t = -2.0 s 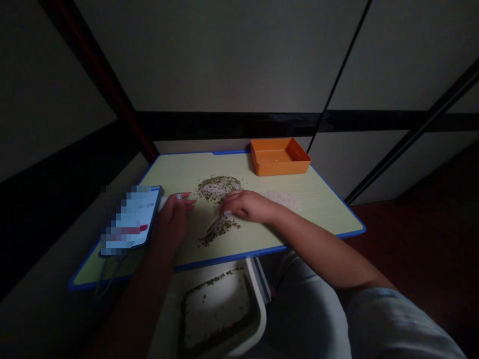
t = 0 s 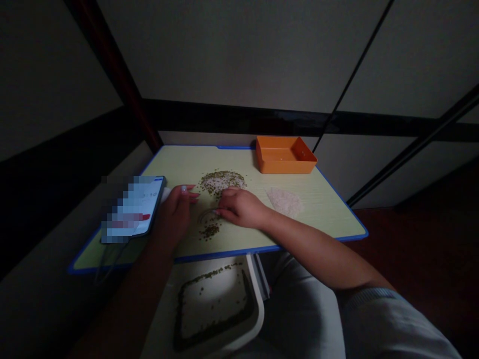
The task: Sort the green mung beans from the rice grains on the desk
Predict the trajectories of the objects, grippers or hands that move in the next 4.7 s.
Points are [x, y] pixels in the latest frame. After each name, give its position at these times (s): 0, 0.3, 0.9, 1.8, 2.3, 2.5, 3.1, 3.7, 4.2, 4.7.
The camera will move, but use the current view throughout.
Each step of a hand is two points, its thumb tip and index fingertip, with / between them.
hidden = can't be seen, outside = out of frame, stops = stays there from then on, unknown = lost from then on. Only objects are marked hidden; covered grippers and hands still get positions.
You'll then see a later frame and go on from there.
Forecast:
clear plastic protractor: [213, 217] [212, 221] [217, 219] [228, 233] [228, 234] [228, 232] [229, 233] [232, 234] stops
right hand: [214, 213]/[221, 217] [213, 217]/[221, 220] [223, 212]/[230, 218] [231, 235]/[244, 231] [230, 237]/[244, 232] [231, 233]/[245, 229] [232, 235]/[246, 230] stops

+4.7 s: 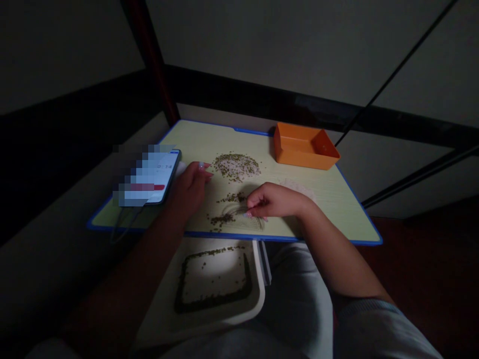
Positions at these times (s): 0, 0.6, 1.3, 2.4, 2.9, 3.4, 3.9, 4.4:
clear plastic protractor: [243, 216] [243, 218] [240, 218] [237, 219] [234, 216] [231, 217] [227, 221] [226, 223]
right hand: [245, 218]/[260, 217] [244, 218]/[260, 217] [242, 218]/[257, 217] [237, 218]/[256, 215] [238, 214]/[254, 213] [234, 214]/[250, 214] [229, 216]/[244, 215] [225, 221]/[244, 222]

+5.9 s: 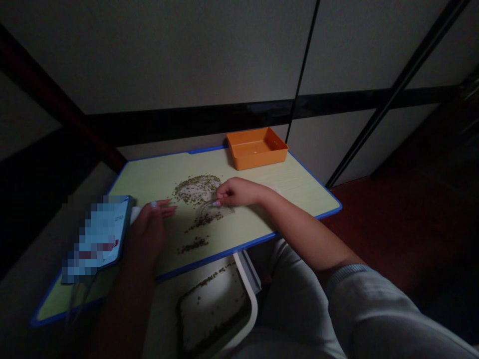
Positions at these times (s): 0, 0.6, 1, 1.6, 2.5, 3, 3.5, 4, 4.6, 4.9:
clear plastic protractor: [214, 210] [213, 213] [217, 217] [222, 215] [241, 210] [237, 211] stops
right hand: [215, 207]/[226, 205] [214, 210]/[226, 208] [216, 213]/[226, 213] [220, 214]/[228, 213] [243, 208]/[250, 207] [241, 210]/[247, 208] [237, 213]/[243, 212] stops

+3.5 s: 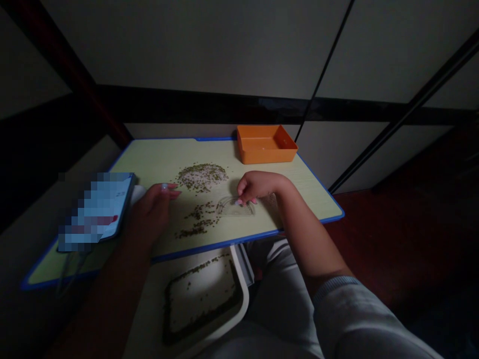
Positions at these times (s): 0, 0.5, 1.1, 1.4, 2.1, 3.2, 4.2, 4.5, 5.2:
clear plastic protractor: [236, 206] [237, 208] [237, 209] [238, 208] [240, 208] [240, 206] [236, 211] [237, 210] [236, 220]
right hand: [238, 206]/[245, 206] [240, 207]/[247, 207] [240, 208]/[247, 208] [240, 207]/[248, 206] [245, 207]/[252, 207] [245, 207]/[252, 207] [241, 210]/[248, 209] [240, 210]/[248, 209] [237, 217]/[246, 216]

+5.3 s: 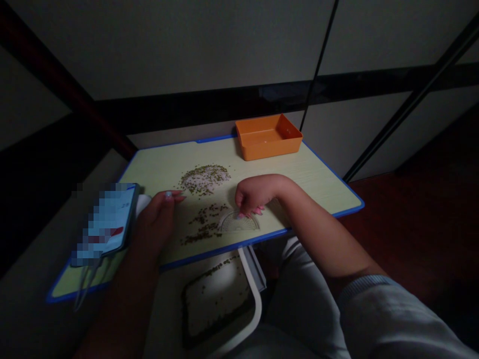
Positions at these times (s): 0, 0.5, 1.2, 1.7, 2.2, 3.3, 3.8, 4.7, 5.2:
clear plastic protractor: [239, 222] [241, 217] [234, 228] [233, 233] [233, 236] [222, 220] [223, 212] stops
right hand: [242, 220]/[251, 217] [245, 212]/[250, 214] [237, 222]/[247, 223] [236, 226]/[247, 226] [232, 234]/[246, 230] [223, 217]/[236, 219] [224, 205]/[237, 207] [230, 207]/[238, 207] [225, 205]/[237, 206]

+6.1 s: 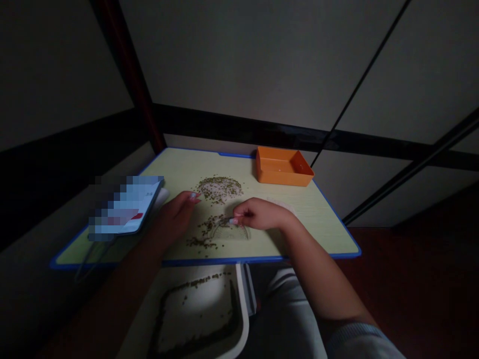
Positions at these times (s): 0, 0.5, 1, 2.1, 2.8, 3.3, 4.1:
clear plastic protractor: [230, 228] [224, 235] [223, 236] [225, 227] [229, 227] [229, 229] [232, 231]
right hand: [232, 223]/[243, 228] [225, 230]/[239, 232] [223, 232]/[240, 231] [227, 220]/[240, 223] [231, 221]/[244, 224] [231, 224]/[241, 228] [234, 226]/[245, 230]

